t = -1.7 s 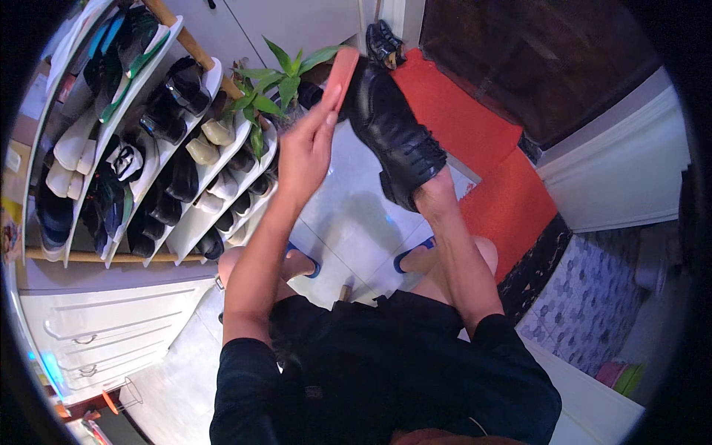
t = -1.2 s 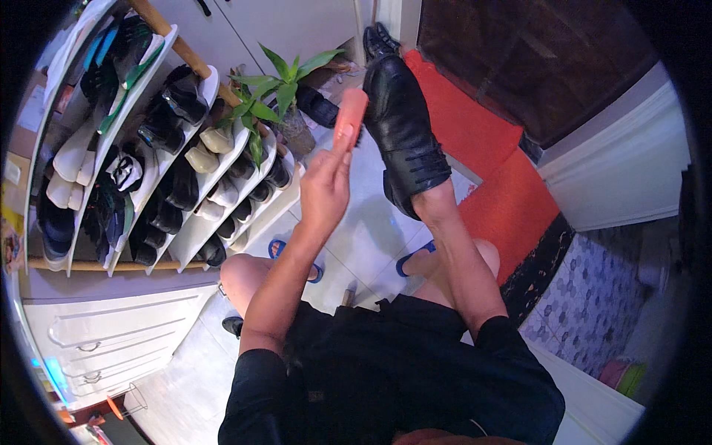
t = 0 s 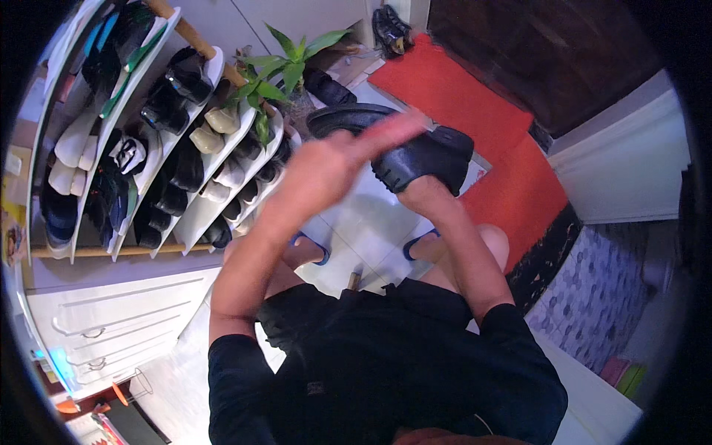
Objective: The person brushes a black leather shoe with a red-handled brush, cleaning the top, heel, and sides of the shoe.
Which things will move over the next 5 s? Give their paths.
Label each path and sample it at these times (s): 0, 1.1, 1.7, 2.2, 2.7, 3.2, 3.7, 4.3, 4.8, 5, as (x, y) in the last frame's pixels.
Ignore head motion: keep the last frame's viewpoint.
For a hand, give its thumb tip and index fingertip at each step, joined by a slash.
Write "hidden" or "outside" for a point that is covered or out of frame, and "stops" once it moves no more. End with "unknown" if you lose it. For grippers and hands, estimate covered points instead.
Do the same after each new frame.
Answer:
black leather shoe: (412, 154) (401, 122) (405, 134) (398, 136) (397, 139) (403, 132) (410, 130) (399, 117) (397, 118) (404, 139)
red-handled shoe brush: (384, 136) (353, 126) (366, 137) (364, 113) (371, 113) (320, 124) (373, 139) (365, 91) (416, 140) (390, 120)
left hand: (329, 145)/(364, 125) (343, 153)/(349, 129) (354, 157)/(361, 137) (358, 147)/(364, 124) (354, 143)/(371, 122) (317, 156)/(322, 134) (347, 159)/(367, 141) (357, 132)/(378, 109) (371, 145)/(391, 128) (365, 140)/(396, 122)
right hand: (395, 172)/(388, 151) (416, 141)/(408, 117) (428, 139)/(411, 126) (428, 142)/(403, 130) (422, 143)/(398, 132) (432, 142)/(406, 128) (422, 141)/(406, 125) (390, 150)/(395, 131) (396, 173)/(394, 163) (390, 174)/(389, 164)

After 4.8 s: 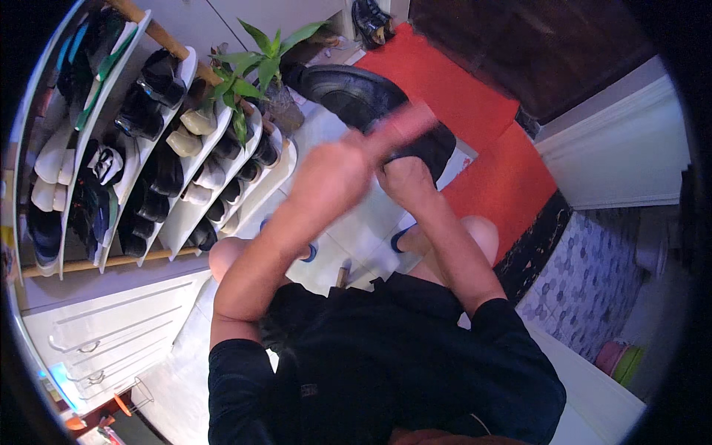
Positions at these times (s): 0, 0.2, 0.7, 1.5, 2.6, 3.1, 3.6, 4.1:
black leather shoe: (376, 109) (384, 130) (371, 116) (372, 98) (386, 105) (386, 119) (375, 112) (392, 127)
red-handled shoe brush: (395, 131) (367, 112) (346, 97) (339, 124) (355, 159) (349, 116) (318, 92) (300, 94)
left hand: (348, 139)/(369, 120) (341, 134)/(373, 113) (338, 134)/(362, 114) (325, 159)/(337, 135) (334, 186)/(355, 166) (323, 146)/(345, 125) (321, 132)/(335, 106) (314, 131)/(317, 112)
right hand: (377, 166)/(375, 155) (371, 167)/(369, 157) (375, 160)/(366, 148) (376, 154)/(370, 136) (412, 128)/(403, 107) (421, 119)/(400, 100) (378, 126)/(368, 110) (366, 147)/(359, 128)

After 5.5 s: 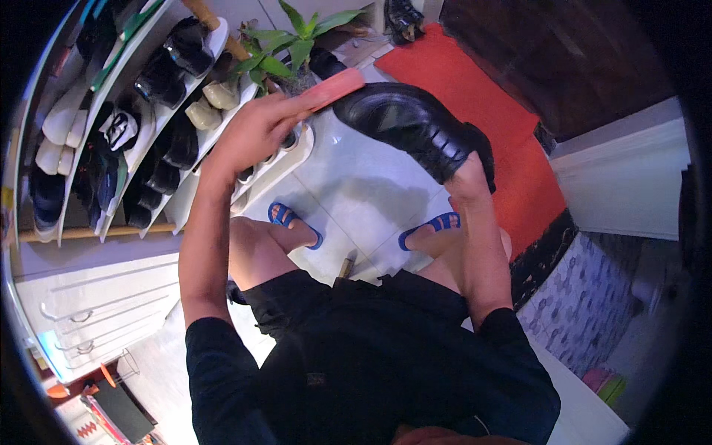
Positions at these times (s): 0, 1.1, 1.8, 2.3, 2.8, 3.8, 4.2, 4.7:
black leather shoe: (414, 125) (420, 118) (410, 111) (433, 137) (435, 136) (426, 126) (432, 128) (416, 132)
red-handled shoe brush: (326, 93) (376, 121) (350, 72) (410, 120) (401, 107) (388, 125) (393, 127) (351, 62)
left hand: (304, 119)/(321, 102) (367, 150)/(375, 123) (348, 105)/(351, 77) (388, 149)/(415, 123) (371, 136)/(394, 114) (378, 145)/(386, 126) (380, 142)/(395, 124) (351, 91)/(349, 72)
right hand: (430, 148)/(422, 127) (451, 130)/(432, 112) (441, 133)/(420, 113) (404, 147)/(404, 128) (408, 141)/(403, 129) (454, 127)/(440, 116) (462, 133)/(452, 122) (451, 136)/(439, 124)

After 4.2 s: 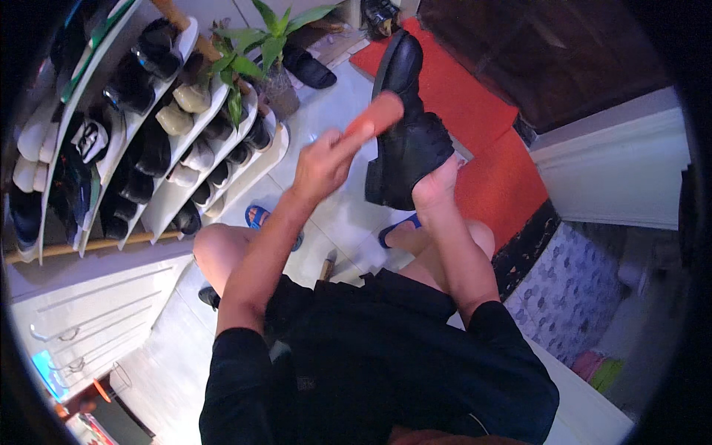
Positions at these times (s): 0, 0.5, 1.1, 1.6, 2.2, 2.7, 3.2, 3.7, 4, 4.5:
black leather shoe: (408, 125) (392, 129) (398, 106) (373, 123) (360, 163) (370, 162) (381, 132) (398, 110) (409, 103) (406, 107)
red-handled shoe brush: (367, 125) (323, 59) (344, 110) (319, 108) (338, 88) (348, 138) (341, 136) (359, 131) (366, 127) (353, 128)
left hand: (354, 141)/(370, 122) (323, 90)/(321, 70) (356, 145)/(352, 114) (312, 125)/(314, 102) (319, 125)/(329, 111) (318, 150)/(332, 134) (313, 157)/(330, 133) (350, 174)/(354, 139) (356, 173)/(358, 139) (347, 153)/(351, 129)
right hand: (440, 129)/(430, 118) (429, 132)/(416, 120) (424, 101)/(407, 84) (360, 173)/(361, 118) (369, 207)/(358, 158) (381, 202)/(369, 169) (365, 173)/(375, 127) (368, 156)/(376, 132) (374, 140)/(388, 124) (373, 141)/(392, 115)

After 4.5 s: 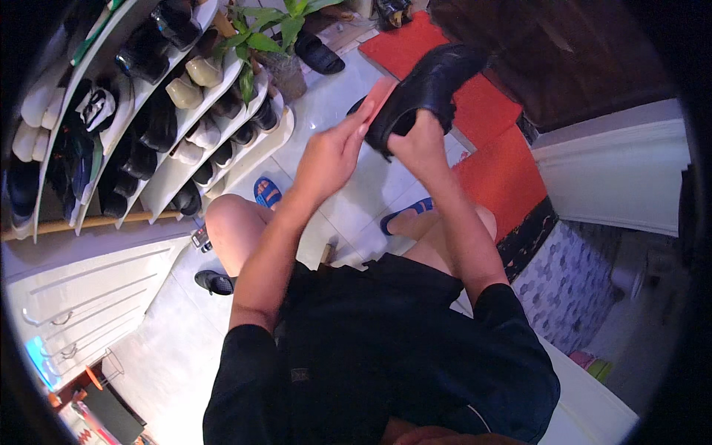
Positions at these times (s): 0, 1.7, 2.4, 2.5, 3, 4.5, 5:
black leather shoe: (423, 91) (412, 95) (405, 89) (400, 96) (408, 96) (420, 101) (425, 104)
red-handled shoe brush: (372, 107) (360, 124) (374, 127) (378, 111) (349, 134) (357, 96) (384, 119)
left hand: (364, 131)/(369, 108) (351, 143)/(361, 120) (360, 149)/(372, 118) (360, 145)/(372, 114) (343, 163)/(347, 131) (358, 123)/(357, 105) (372, 142)/(383, 117)
right hand: (389, 123)/(408, 98) (390, 141)/(399, 102) (386, 149)/(385, 109) (383, 152)/(380, 114) (393, 129)/(403, 101) (472, 98)/(436, 72) (459, 100)/(422, 80)

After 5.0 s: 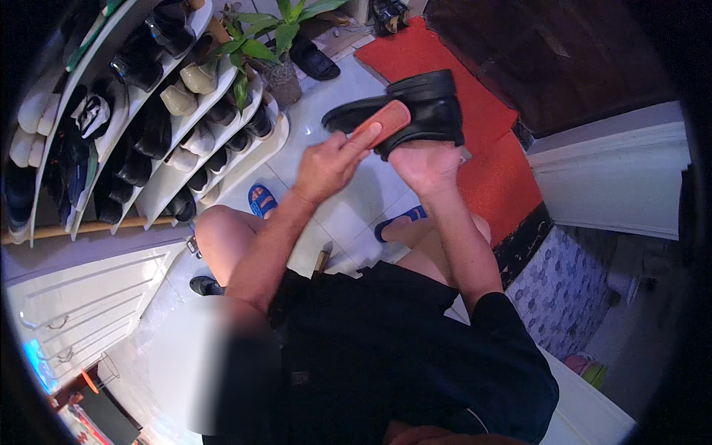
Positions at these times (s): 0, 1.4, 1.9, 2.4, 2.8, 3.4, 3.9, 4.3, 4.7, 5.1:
black leather shoe: (417, 113) (390, 127) (392, 121) (398, 115) (383, 135) (368, 142) (381, 132) (386, 117) (429, 101) (427, 101)
red-handled shoe brush: (376, 128) (341, 129) (352, 125) (333, 151) (350, 133) (348, 120) (360, 112) (359, 116) (384, 119) (369, 104)
left hand: (364, 152)/(375, 127) (317, 155)/(344, 132) (317, 151)/(347, 126) (305, 171)/(327, 151) (322, 154)/(345, 131) (324, 141)/(347, 122) (358, 116)/(371, 97) (363, 123)/(373, 94) (386, 141)/(390, 107) (383, 132)/(382, 103)
right hand: (452, 109)/(414, 89) (386, 125)/(370, 103) (367, 157)/(381, 121) (380, 164)/(387, 124) (381, 179)/(375, 142) (382, 183)/(368, 154) (373, 142)/(372, 119) (394, 121)/(404, 111) (428, 88)/(430, 77) (468, 98)/(433, 72)

